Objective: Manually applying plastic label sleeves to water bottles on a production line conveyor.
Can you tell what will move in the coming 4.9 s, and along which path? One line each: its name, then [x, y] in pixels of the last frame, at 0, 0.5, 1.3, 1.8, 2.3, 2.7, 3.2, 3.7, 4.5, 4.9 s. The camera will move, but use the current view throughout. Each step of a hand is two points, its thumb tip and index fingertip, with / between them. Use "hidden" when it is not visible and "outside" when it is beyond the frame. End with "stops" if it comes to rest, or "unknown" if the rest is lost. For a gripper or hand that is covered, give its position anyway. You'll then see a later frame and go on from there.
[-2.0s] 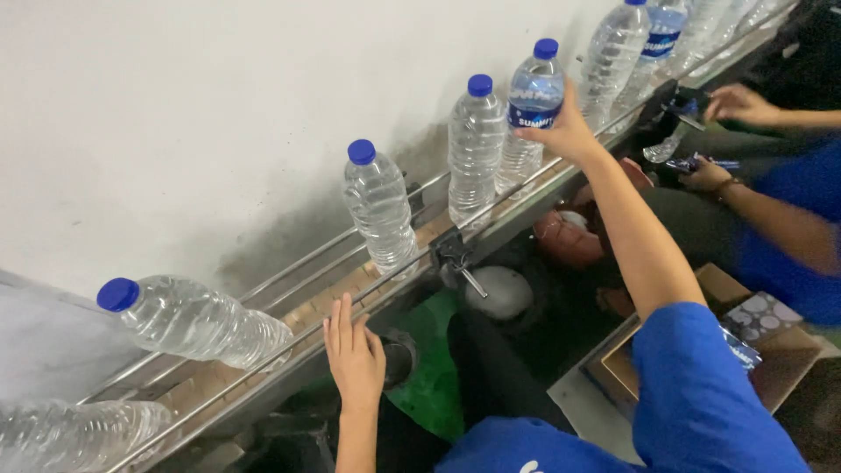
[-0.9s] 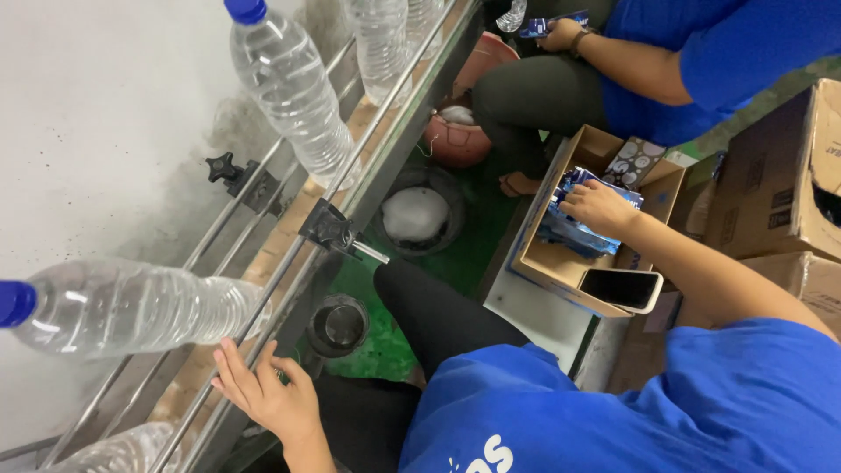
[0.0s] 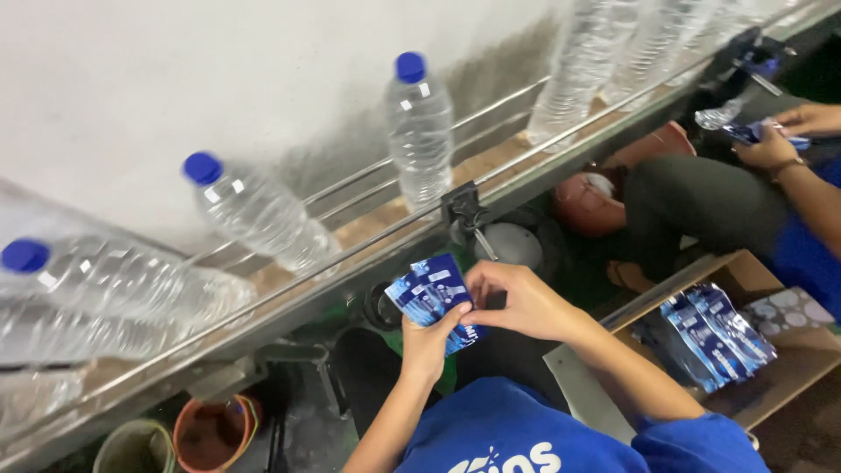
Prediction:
stack of blue label sleeves: [431, 302] [390, 307] [442, 357] [441, 360] [446, 359] [426, 336] [451, 346] [434, 344] [454, 353] [420, 351]
blue Summit label sleeve: hidden [362, 344] [322, 149] [462, 118] [509, 89] outside stops
blue Summit label sleeve: hidden hidden hidden hidden hidden hidden [389, 140] [459, 72] [552, 71] [627, 25]
left hand: [473, 306]/[458, 292] [416, 294]/[421, 293] [457, 360]/[460, 347] [464, 363]/[466, 354] [459, 358]/[457, 356] [440, 332]/[445, 330] [467, 340]/[467, 363] [453, 343]/[457, 362] [471, 363]/[471, 362] [444, 358]/[437, 357]
right hand: [461, 323]/[463, 289] [452, 310]/[456, 301] [378, 152]/[414, 68] [437, 147]/[486, 66] [490, 117]/[532, 47] [447, 331]/[444, 276] [456, 179]/[459, 166] [454, 94]/[512, 8] [517, 92]/[607, 12] [461, 251]/[462, 214]

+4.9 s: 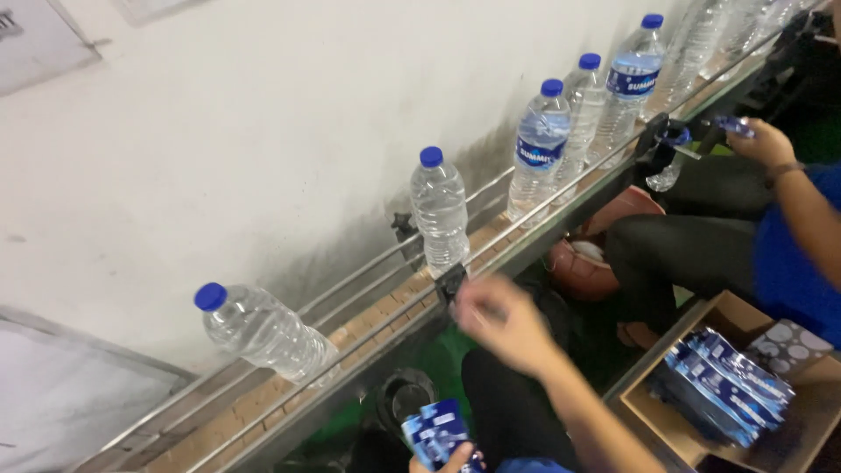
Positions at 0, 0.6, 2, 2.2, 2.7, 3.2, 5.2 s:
stack of blue label sleeves: [443, 436] [431, 430] [398, 411] [369, 409] [331, 385] [382, 397] hidden
blue Summit label sleeve: hidden [329, 307] [429, 215] [450, 200] [656, 54] stops
left hand: [469, 441]/[461, 441] [450, 417]/[459, 440] [401, 408]/[414, 411] [372, 400]/[384, 399] [353, 381]/[352, 391] [402, 391]/[399, 396] unknown
right hand: [466, 322]/[461, 288] [372, 322]/[373, 310] [425, 231]/[434, 172] [446, 213]/[457, 163] [435, 251]/[429, 244] [391, 312]/[388, 311] [433, 221]/[470, 147]

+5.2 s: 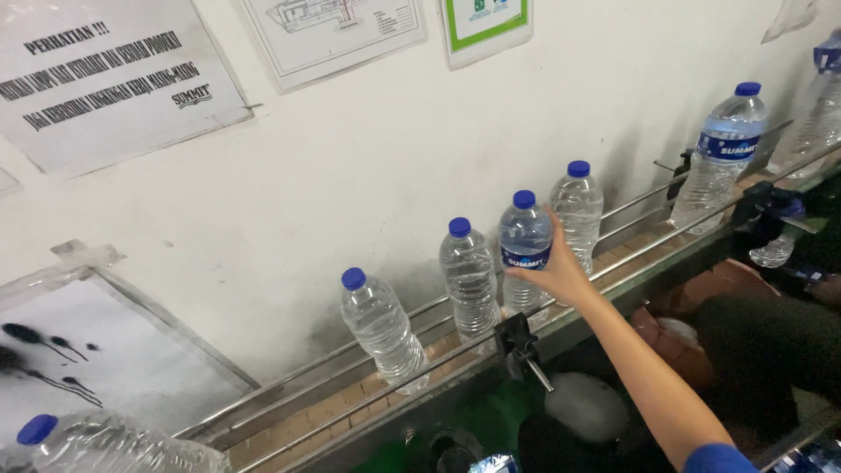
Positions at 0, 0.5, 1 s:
blue Summit label sleeve: [526, 250] [567, 230] [567, 230]
right hand: [500, 278]/[543, 211] [485, 466]/[489, 461] [472, 466]/[470, 457]

